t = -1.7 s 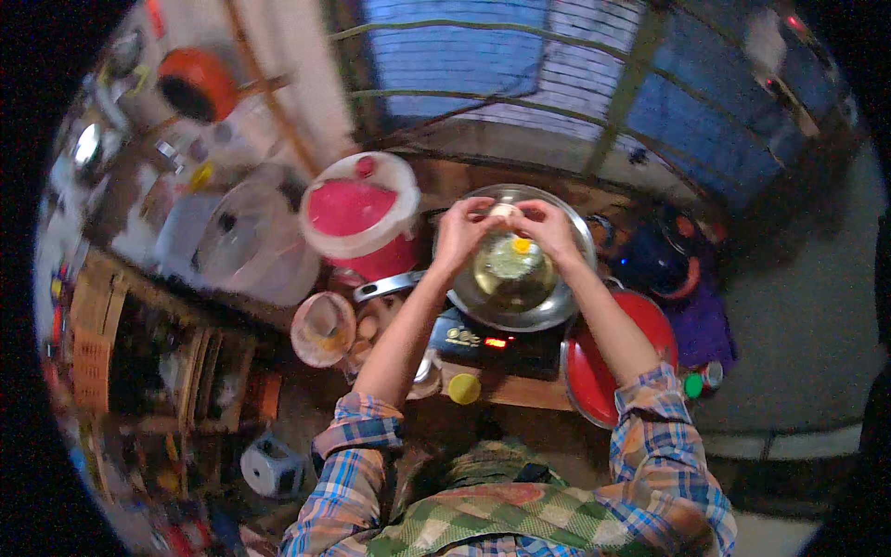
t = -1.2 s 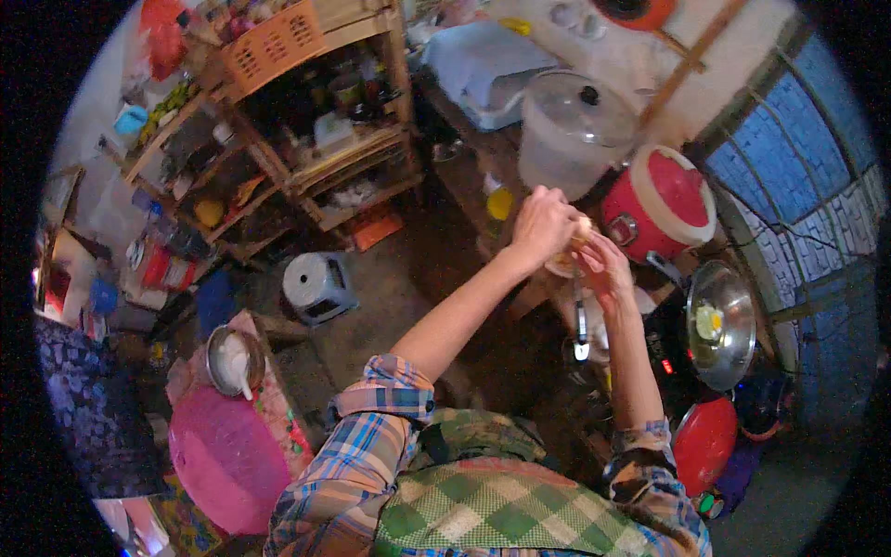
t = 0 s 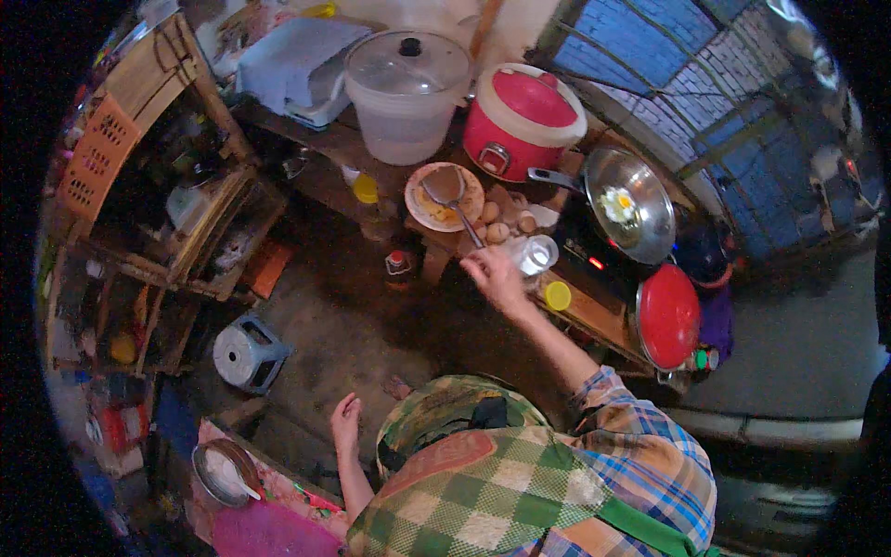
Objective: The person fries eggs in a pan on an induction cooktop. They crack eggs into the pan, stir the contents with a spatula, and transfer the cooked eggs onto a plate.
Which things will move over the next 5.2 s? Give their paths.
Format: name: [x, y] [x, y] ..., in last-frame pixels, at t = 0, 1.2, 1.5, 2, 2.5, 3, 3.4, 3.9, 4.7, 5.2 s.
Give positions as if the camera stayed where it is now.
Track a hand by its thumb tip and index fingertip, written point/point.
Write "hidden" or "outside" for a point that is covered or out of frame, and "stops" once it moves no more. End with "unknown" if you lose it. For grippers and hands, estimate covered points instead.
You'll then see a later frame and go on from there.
metal spatula with black handle: [464, 220] [477, 238] stops
pink towel: [258, 540] [258, 540] [258, 540] [258, 540] [258, 540] [258, 540] [258, 540] [258, 540] [258, 540] outside
left hand: [357, 400]/[352, 393] [375, 403]/[372, 397] [378, 397]/[376, 391] [373, 410]/[369, 405] [378, 399]/[374, 394] [388, 393]/[384, 388] [399, 402]/[392, 397] [400, 411]/[395, 407] outside outside
right hand: [469, 262]/[476, 260] [532, 283]/[538, 282] [552, 254]/[554, 253] [540, 256]/[547, 257] [548, 258]/[548, 259] [626, 206]/[628, 205] [652, 178]/[661, 176] [651, 153]/[654, 134] [274, 506]/[257, 507] outside

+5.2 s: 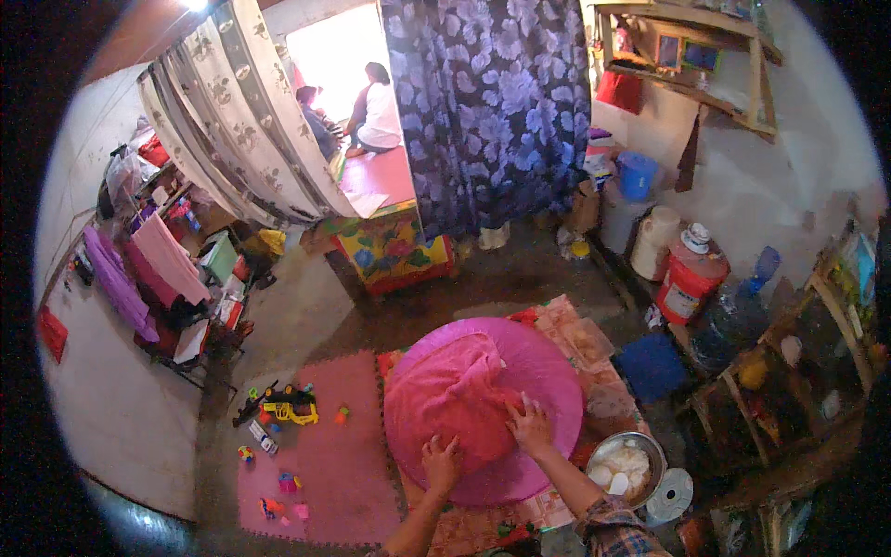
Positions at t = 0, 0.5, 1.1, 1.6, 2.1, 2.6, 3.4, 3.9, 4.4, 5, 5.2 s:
pink towel: [448, 398] [454, 399] [457, 393] [457, 314] [478, 378] [519, 388] [519, 388] [519, 388] hidden hidden hidden
left hand: [460, 453]/[457, 438] [447, 451]/[439, 443] [403, 430]/[405, 426] [386, 359]/[385, 346] [453, 452]/[455, 435] [434, 546]/[432, 541] outside outside outside outside outside
right hand: [514, 422]/[511, 403] [523, 414]/[538, 406] [527, 389]/[524, 386] [543, 301]/[538, 286] [535, 420]/[537, 408] outside/[502, 552] outside unknown

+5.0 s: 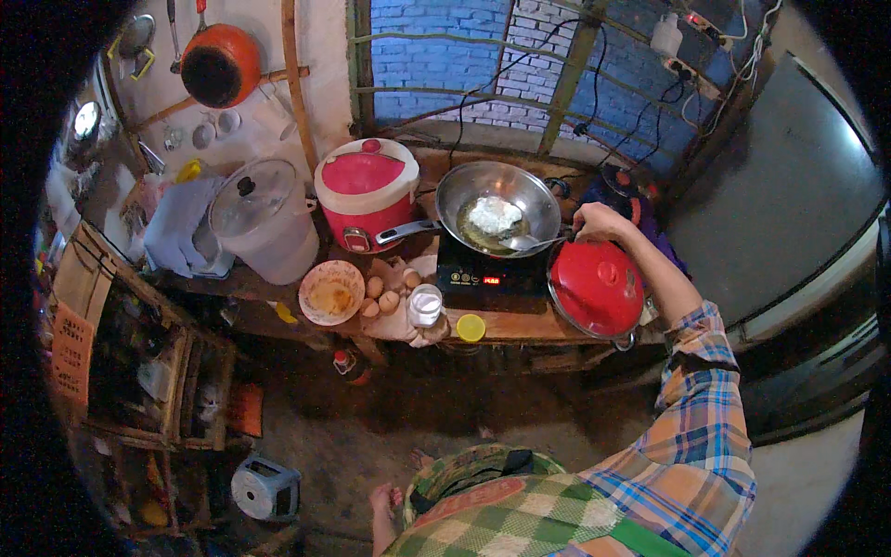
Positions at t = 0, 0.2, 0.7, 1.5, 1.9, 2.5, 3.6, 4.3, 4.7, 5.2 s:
metal spatula with black handle: [547, 241] [553, 236] [555, 237] [555, 241] [553, 242] [554, 233] [545, 234] [546, 226] [551, 224] [551, 220]

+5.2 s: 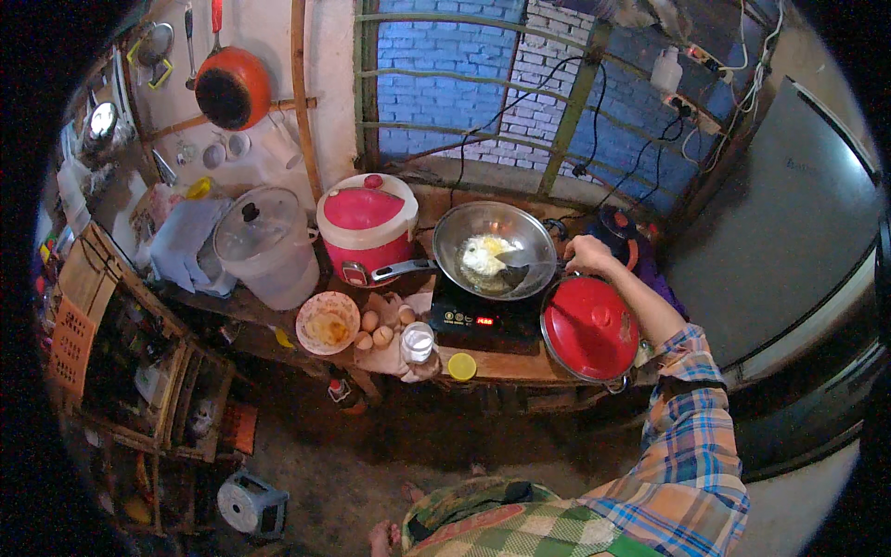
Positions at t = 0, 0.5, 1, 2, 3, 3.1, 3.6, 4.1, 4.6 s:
metal spatula with black handle: [542, 263] [541, 264] [544, 273] [550, 282] [546, 287] [546, 283] [536, 283] [546, 284] [548, 280]
right hand: [573, 272]/[571, 262] [575, 271]/[572, 263] [572, 276]/[570, 267] [577, 280]/[573, 270] [575, 291]/[575, 279] [578, 287]/[577, 274] [557, 287]/[562, 280] [573, 277]/[575, 270] [573, 276]/[575, 272]

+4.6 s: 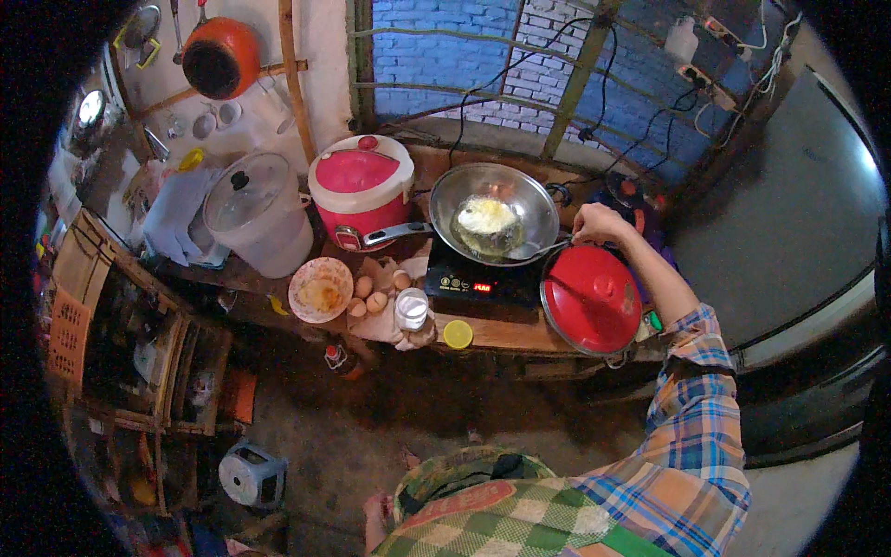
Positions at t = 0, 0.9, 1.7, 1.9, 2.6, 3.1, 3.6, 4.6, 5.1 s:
metal spatula with black handle: [550, 246] [552, 246] [548, 239] [548, 244] [544, 234] [533, 218] [560, 233] [557, 213] [562, 240]
left hand: [383, 489]/[389, 496] [379, 486]/[388, 489] [386, 484]/[388, 486] [384, 482]/[388, 486] [383, 488]/[388, 493] [385, 482]/[391, 487] [370, 436]/[374, 437] [405, 482]/[410, 485] [406, 483]/[410, 486]
right hand: [576, 244]/[579, 239] [578, 244]/[580, 237] [579, 239]/[582, 234] [574, 242]/[577, 234] [577, 232]/[580, 228] [571, 221]/[577, 218] [591, 227]/[590, 219] [589, 207]/[584, 197] [590, 235]/[585, 226]

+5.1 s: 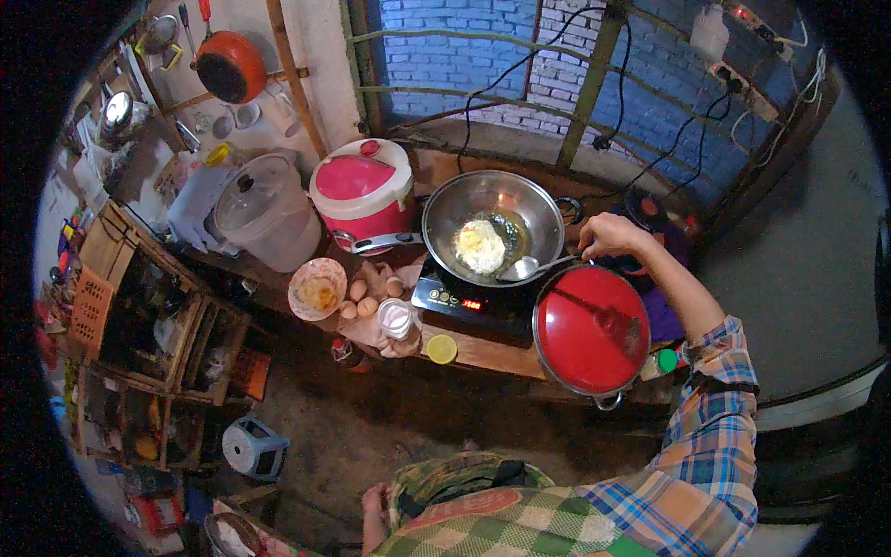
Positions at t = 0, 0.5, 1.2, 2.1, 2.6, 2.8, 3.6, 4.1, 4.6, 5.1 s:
metal spatula with black handle: [554, 263] [503, 261] [499, 238] [478, 244] [475, 251] [476, 251] [475, 263] [401, 257] [316, 289] [299, 260]
floral patterned plate: [317, 288] [317, 288] [317, 288] [317, 288] [317, 288] [313, 291] [308, 299] [300, 287] [288, 300] [295, 292]
fried egg: [479, 246] [457, 225] [461, 205] [430, 212] [422, 214] [422, 214] [422, 219] [289, 228] [218, 299] [289, 287]
left hand: [380, 485]/[384, 489] [363, 464]/[368, 469] [338, 446]/[344, 450] [306, 365]/[312, 365] [301, 315]/[304, 316] [304, 313]/[305, 312] [298, 329]/[298, 319] [293, 314]/[295, 304] [287, 326]/[289, 317] [294, 320]/[295, 311]
right hand: [586, 259]/[583, 248] [525, 281]/[531, 272] [519, 267]/[522, 257] [506, 283]/[503, 267] [502, 291]/[499, 275] [501, 293]/[498, 276] [492, 297]/[500, 283] [457, 298]/[454, 277] [376, 300]/[353, 290] [344, 273]/[332, 262]

